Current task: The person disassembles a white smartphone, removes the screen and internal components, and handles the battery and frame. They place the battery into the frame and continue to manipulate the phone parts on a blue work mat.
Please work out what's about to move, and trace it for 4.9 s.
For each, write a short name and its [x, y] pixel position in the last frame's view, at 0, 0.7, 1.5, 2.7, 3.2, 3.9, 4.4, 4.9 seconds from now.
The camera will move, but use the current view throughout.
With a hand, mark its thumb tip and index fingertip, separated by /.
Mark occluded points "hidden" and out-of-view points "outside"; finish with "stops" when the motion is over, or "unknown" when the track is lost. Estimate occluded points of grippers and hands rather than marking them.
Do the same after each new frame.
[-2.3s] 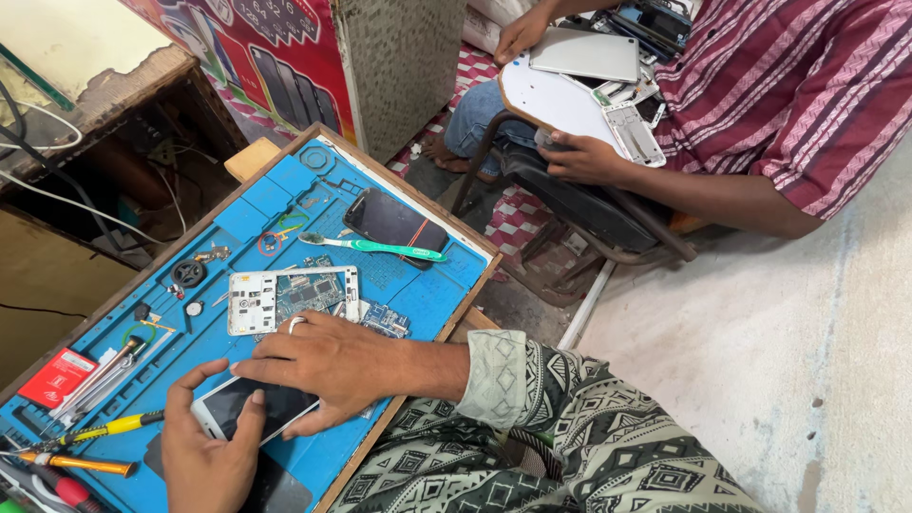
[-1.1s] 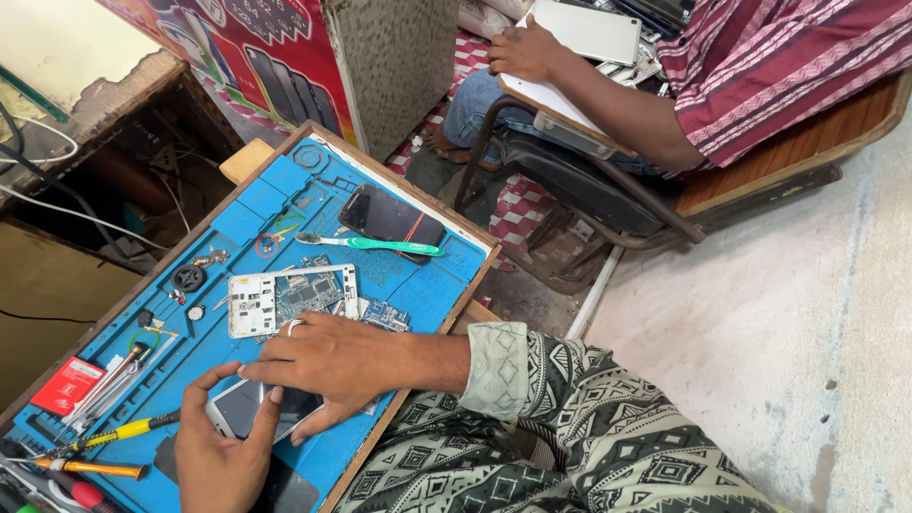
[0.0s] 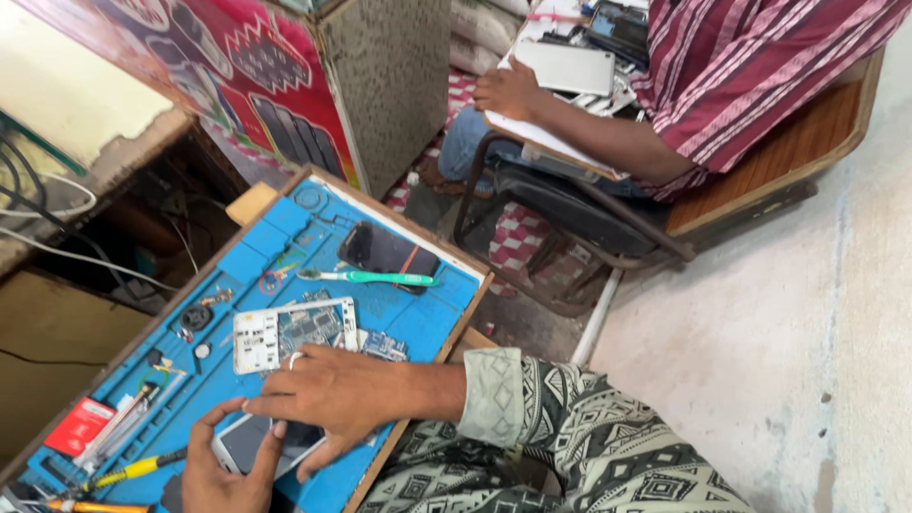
white smartphone screen assembly: [274, 439] [283, 430] [284, 417] [277, 426] stops
left hand: [283, 425]/[238, 397] [275, 439]/[237, 416] [276, 426]/[238, 402] [279, 427]/[227, 400] [278, 431]/[229, 398] stops
right hand: [307, 482]/[247, 408] [313, 306]/[274, 265] [328, 260]/[284, 261] [260, 404]/[241, 369] [276, 441]/[251, 407] [276, 440]/[254, 414] stops

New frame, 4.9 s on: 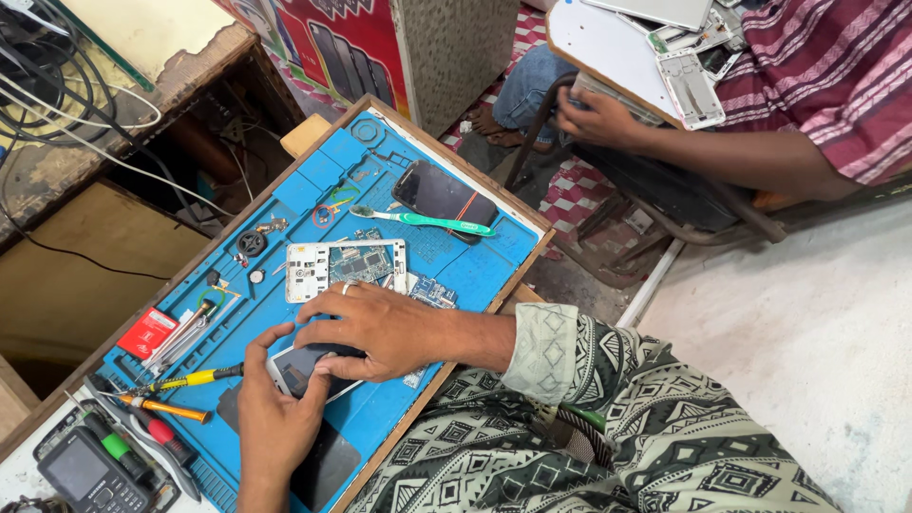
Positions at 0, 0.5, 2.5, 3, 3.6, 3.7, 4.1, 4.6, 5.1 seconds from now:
white smartphone screen assembly: [322, 365] [323, 366] [292, 334] [291, 328] [308, 330] [306, 332] [304, 319] [307, 310] [299, 309]
left hand: [326, 364]/[286, 329] [325, 364]/[287, 330] [263, 351]/[212, 325] [274, 348]/[225, 310] [275, 345]/[221, 306] [273, 345]/[222, 305] [283, 344]/[219, 306] [308, 339]/[257, 303] [303, 339]/[249, 304]
right hand: [324, 375]/[302, 347] [327, 373]/[301, 346] [345, 358]/[311, 282] [327, 358]/[309, 306] [341, 318]/[339, 316] [339, 320]/[338, 316] [336, 304]/[329, 306] [336, 304]/[329, 302] [329, 327]/[320, 303]

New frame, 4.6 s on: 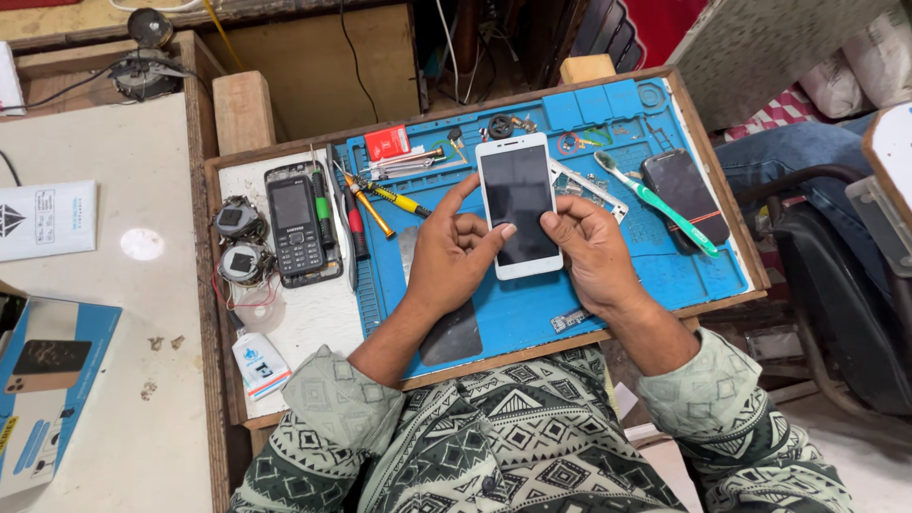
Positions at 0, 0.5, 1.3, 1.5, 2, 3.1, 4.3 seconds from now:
white smartphone screen assembly: [519, 207] [515, 200] [432, 202] [440, 206] [450, 214] [467, 233] [503, 265]
left hand: [508, 231]/[482, 173] [504, 228]/[476, 170] [429, 202]/[460, 149] [409, 195]/[473, 152] [400, 189]/[489, 164] [416, 186]/[502, 187] [456, 219]/[542, 244]
right hand: [546, 218]/[536, 212] [531, 233]/[531, 207] [524, 279]/[523, 269] [521, 286]/[522, 279] [514, 286]/[518, 273] [529, 172]/[533, 151] [549, 236]/[557, 222]

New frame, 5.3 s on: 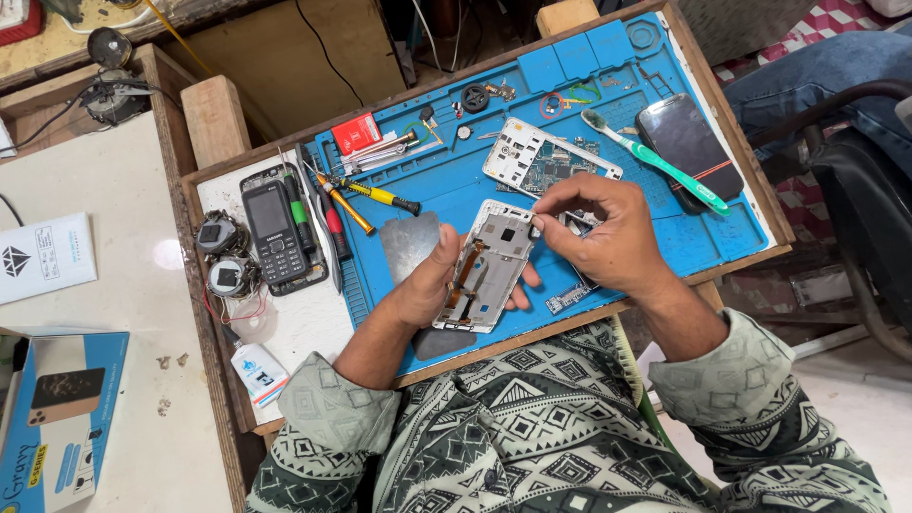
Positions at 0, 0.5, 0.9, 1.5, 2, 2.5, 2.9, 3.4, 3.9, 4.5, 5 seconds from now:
left hand: [441, 228]/[528, 241] [439, 227]/[527, 241] [438, 237]/[529, 241] [468, 272]/[533, 246] [446, 256]/[529, 237] [432, 239]/[520, 231] [442, 248]/[523, 234] [449, 257]/[527, 241] [484, 288]/[527, 240] [489, 289]/[524, 238] [493, 290]/[521, 238]
right hand: [540, 222]/[539, 210] [540, 222]/[540, 210] [543, 223]/[535, 208] [544, 230]/[544, 218] [539, 224]/[531, 210] [525, 238]/[536, 203] [538, 221]/[539, 203] [536, 219]/[531, 201] [532, 219]/[538, 182] [539, 235]/[534, 211] [522, 234]/[529, 222]

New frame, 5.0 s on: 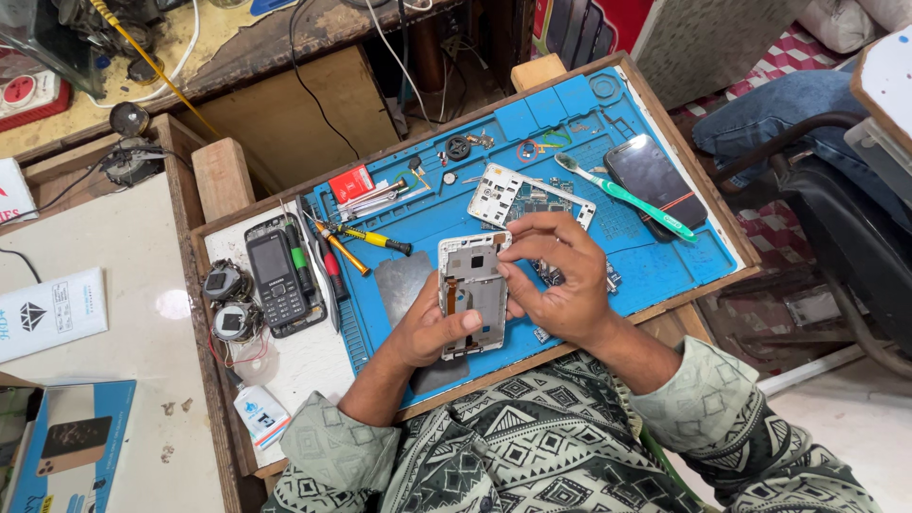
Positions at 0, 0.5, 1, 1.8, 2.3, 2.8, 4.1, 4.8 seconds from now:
white smartphone screen assembly: [473, 295] [480, 296] [488, 299] [490, 298] [492, 300] [491, 297] [486, 303] [494, 298]
left hand: [478, 321]/[504, 272] [487, 332]/[512, 276] [503, 346]/[516, 265] [511, 344]/[517, 263] [513, 347]/[523, 267] [513, 343]/[516, 257] [494, 321]/[514, 272] [516, 330]/[517, 263]
right hand: [503, 268]/[508, 257] [517, 265]/[513, 238] [524, 262]/[512, 253] [533, 260]/[517, 251] [532, 264]/[523, 259] [530, 267]/[521, 259] [521, 257]/[510, 244] [526, 256]/[518, 251]

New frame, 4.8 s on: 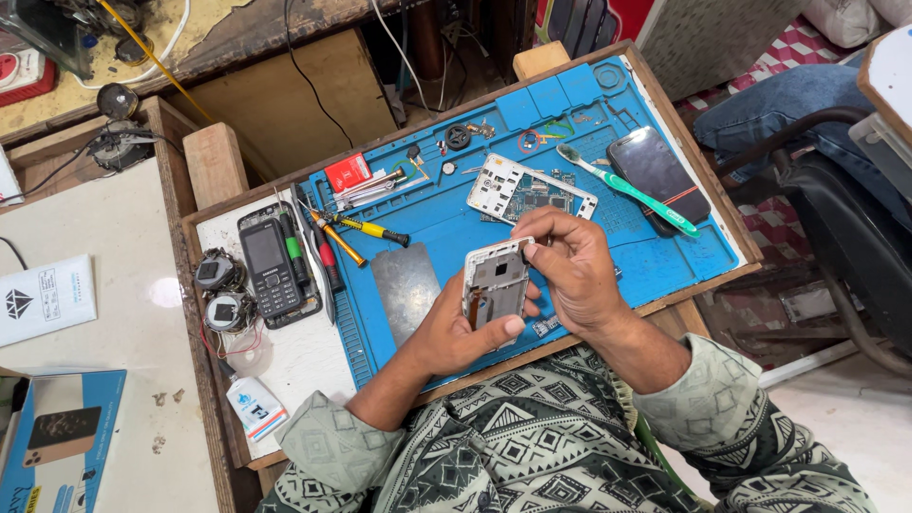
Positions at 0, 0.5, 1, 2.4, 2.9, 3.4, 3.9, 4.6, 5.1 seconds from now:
white smartphone screen assembly: [496, 291] [501, 290] [488, 293] [483, 285] [473, 284] [411, 251] [484, 303] [480, 303] [488, 299]
white phone inner frame: [532, 195] [532, 195] [532, 195] [532, 195] [532, 195] [532, 195] [505, 209] [493, 190] [503, 195]
left hand: [519, 323]/[520, 256] [525, 326]/[525, 259] [499, 301]/[516, 262] [422, 255]/[498, 253] [411, 251]/[489, 248] [378, 236]/[429, 197] [492, 318]/[523, 289] [489, 313]/[520, 294] [495, 309]/[527, 300]
right hand: [530, 249]/[521, 243] [535, 251]/[528, 247] [522, 246]/[512, 228] [499, 273]/[501, 238] [479, 304]/[461, 285] [548, 213]/[553, 173] [536, 260]/[516, 198] [534, 255]/[513, 217] [536, 247]/[521, 215]

